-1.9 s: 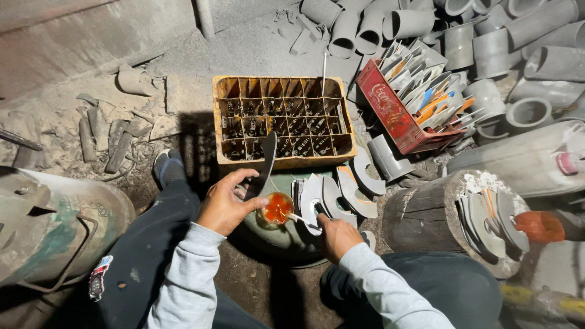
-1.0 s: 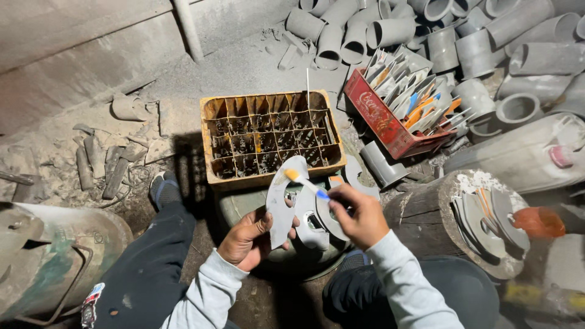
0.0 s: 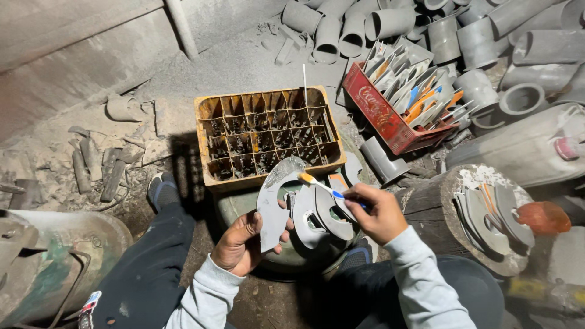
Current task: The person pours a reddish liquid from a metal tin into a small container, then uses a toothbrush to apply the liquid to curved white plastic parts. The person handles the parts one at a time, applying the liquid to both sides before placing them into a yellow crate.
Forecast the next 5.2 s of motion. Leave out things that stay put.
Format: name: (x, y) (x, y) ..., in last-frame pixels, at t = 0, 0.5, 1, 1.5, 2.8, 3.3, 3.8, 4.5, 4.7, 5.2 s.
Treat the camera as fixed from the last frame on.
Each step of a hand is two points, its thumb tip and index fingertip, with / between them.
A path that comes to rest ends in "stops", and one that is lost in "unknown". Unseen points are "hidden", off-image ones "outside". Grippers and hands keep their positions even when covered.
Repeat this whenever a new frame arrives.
blue and white toothbrush: (334, 193) (310, 196) (303, 209) (324, 189) (326, 186) (304, 196) (317, 193) (323, 234) (325, 209) (283, 219)
gray curved plastic part: (270, 199) (275, 201) (274, 197) (276, 203) (268, 196) (263, 188) (273, 198) (289, 270) (286, 259) (258, 198)
left hand: (257, 215)/(282, 208) (267, 216)/(288, 206) (263, 212)/(285, 211) (264, 218)/(288, 214) (260, 217)/(281, 203) (281, 223)/(278, 195) (276, 231)/(285, 194) (244, 283)/(277, 244) (237, 273)/(258, 247) (238, 223)/(240, 201)
right hand: (346, 198)/(344, 193) (328, 206)/(326, 200) (324, 216)/(319, 210) (336, 209)/(329, 201) (344, 196)/(343, 190) (289, 236)/(297, 208) (297, 235)/(300, 214) (331, 272)/(332, 242) (338, 242)/(330, 207) (301, 223)/(293, 215)

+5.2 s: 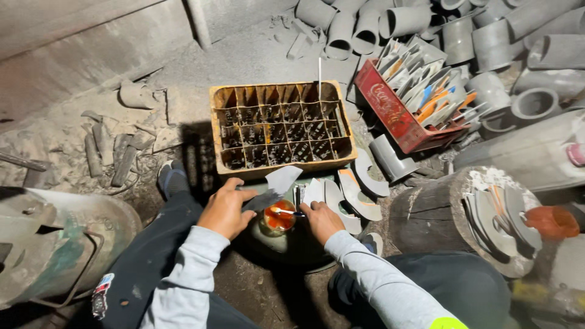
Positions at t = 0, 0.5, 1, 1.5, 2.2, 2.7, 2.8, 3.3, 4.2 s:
blue and white toothbrush: (293, 213) (304, 221) (312, 252) (338, 184) (333, 191) (325, 195) (317, 203) (342, 181) (334, 188)
gray curved plastic part: (272, 190) (275, 190) (275, 189) (289, 196) (288, 194) (293, 202) (291, 202) (291, 194) (294, 197)
left hand: (252, 214)/(255, 192) (256, 213)/(259, 190) (256, 212)/(258, 190) (266, 219)/(269, 197) (264, 219)/(267, 198) (269, 225)/(273, 203) stops
right hand: (311, 218)/(304, 209) (316, 230)/(314, 216) (324, 252)/(316, 242) (346, 203)/(342, 191) (347, 213)/(341, 198) (342, 214)/(337, 199) (340, 214)/(335, 200) (354, 199)/(353, 188) (348, 203)/(346, 191)

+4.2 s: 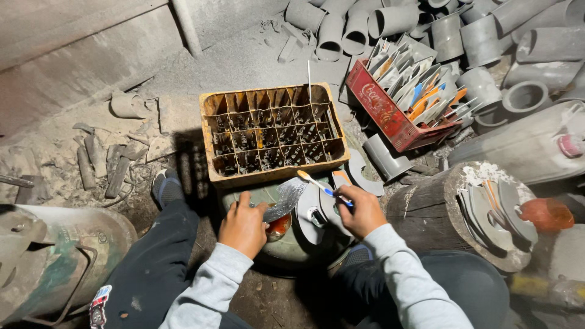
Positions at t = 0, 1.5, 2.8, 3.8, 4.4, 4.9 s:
blue and white toothbrush: (326, 190) (364, 129) (315, 67) (386, 167) (366, 166) (326, 164)
gray curved plastic part: (286, 201) (343, 170) (313, 90) hidden hidden (310, 83)
white curved plastic part: (306, 217) (306, 217) (306, 217) (310, 209) (327, 218) (270, 210)
left hand: (264, 227)/(265, 209) (338, 209)/(311, 155) (296, 247)/(290, 210) (306, 212)/(295, 205) (317, 221)/(317, 215) (256, 223)/(267, 212)
right hand: (340, 204)/(338, 192) (353, 155)/(343, 146) (313, 87)/(316, 88) (372, 186)/(370, 178) (354, 184)/(347, 185) (321, 186)/(316, 187)

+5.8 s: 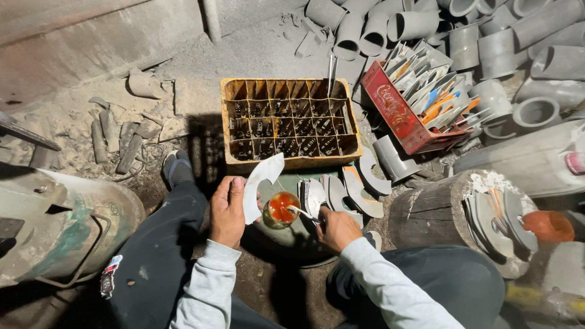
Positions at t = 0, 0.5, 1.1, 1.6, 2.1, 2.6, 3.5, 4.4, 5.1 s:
blue and white toothbrush: (307, 216) (328, 203) (336, 181) (336, 182) (321, 190) (344, 178) (326, 188) (322, 198) (344, 177)
white curved plastic part: (255, 183) (261, 181) (285, 183) (283, 181) (285, 177) (287, 181) (287, 185) (283, 178) (314, 203)
left hand: (239, 179)/(250, 186) (241, 178)/(254, 184) (266, 183)/(277, 187) (261, 179)/(274, 184) (263, 179)/(275, 184) (265, 180)/(278, 185) (267, 184)/(281, 190) (280, 190)/(285, 179) (277, 222)/(294, 197)
right hand: (320, 226)/(324, 218) (343, 214)/(341, 210) (337, 198)/(336, 194) (349, 195)/(348, 189) (336, 204)/(333, 197) (355, 192)/(355, 187) (331, 205)/(329, 199) (313, 209)/(310, 222) (350, 193)/(346, 199)

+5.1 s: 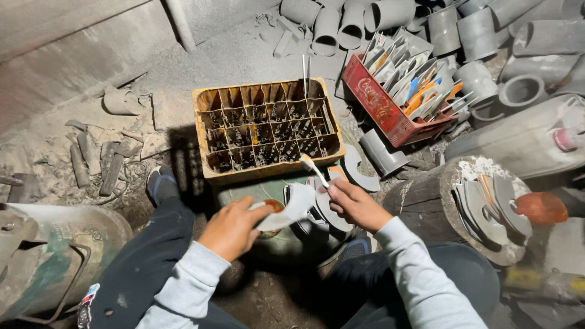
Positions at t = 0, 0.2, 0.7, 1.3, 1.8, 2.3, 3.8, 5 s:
blue and white toothbrush: (323, 180) (297, 212) (293, 218) (312, 227) (307, 206) (317, 190) (316, 197) (362, 161)
white curved plastic part: (292, 211) (265, 194) (271, 194) (269, 194) (276, 200) (285, 205) (290, 210) (284, 201)
left hand: (256, 233)/(271, 207) (240, 223)/(250, 198) (244, 220)/(253, 196) (245, 222)/(253, 199) (249, 224)/(261, 203) (252, 224)/(267, 207) (252, 226)/(269, 209) (259, 225)/(271, 198)
right hand: (330, 197)/(327, 202) (313, 218)/(310, 207) (305, 226)/(305, 218) (329, 236)/(327, 231) (325, 218)/(318, 206) (335, 206)/(332, 194) (337, 201)/(335, 194) (378, 172)/(378, 163)

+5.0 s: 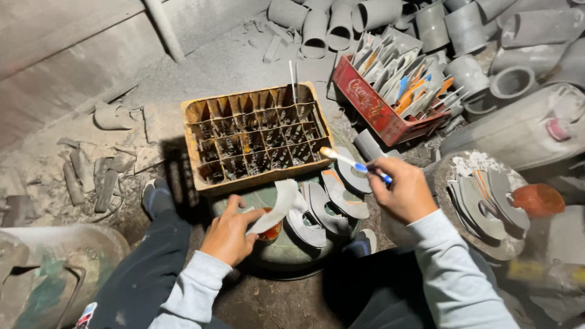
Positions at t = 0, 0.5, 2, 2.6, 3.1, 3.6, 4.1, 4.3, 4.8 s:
blue and white toothbrush: (356, 165) (324, 205) (393, 151) (333, 181) (329, 186) (304, 215) (284, 226) (289, 228) (284, 229)
white curved plastic part: (280, 208) (301, 175) hidden (299, 87) stops
white curved plastic part with pointed tip: (300, 224) (300, 224) (300, 224) (303, 219) (300, 225) (243, 214) (239, 211) (235, 209) (229, 207)
left hand: (255, 234)/(266, 207) (277, 207)/(285, 181) (304, 95)/(308, 89) (302, 218)/(293, 212) (301, 224)/(288, 211) (234, 214)/(240, 206) (212, 212)/(237, 204) (209, 211)/(233, 203) (210, 214)/(228, 201)
right hand: (373, 176)/(372, 167) (346, 211)/(343, 201) (401, 162)/(399, 157) (344, 189)/(345, 184) (341, 191)/(342, 188) (316, 223)/(314, 213) (300, 228)/(294, 220) (300, 235)/(300, 223) (295, 245)/(301, 232)

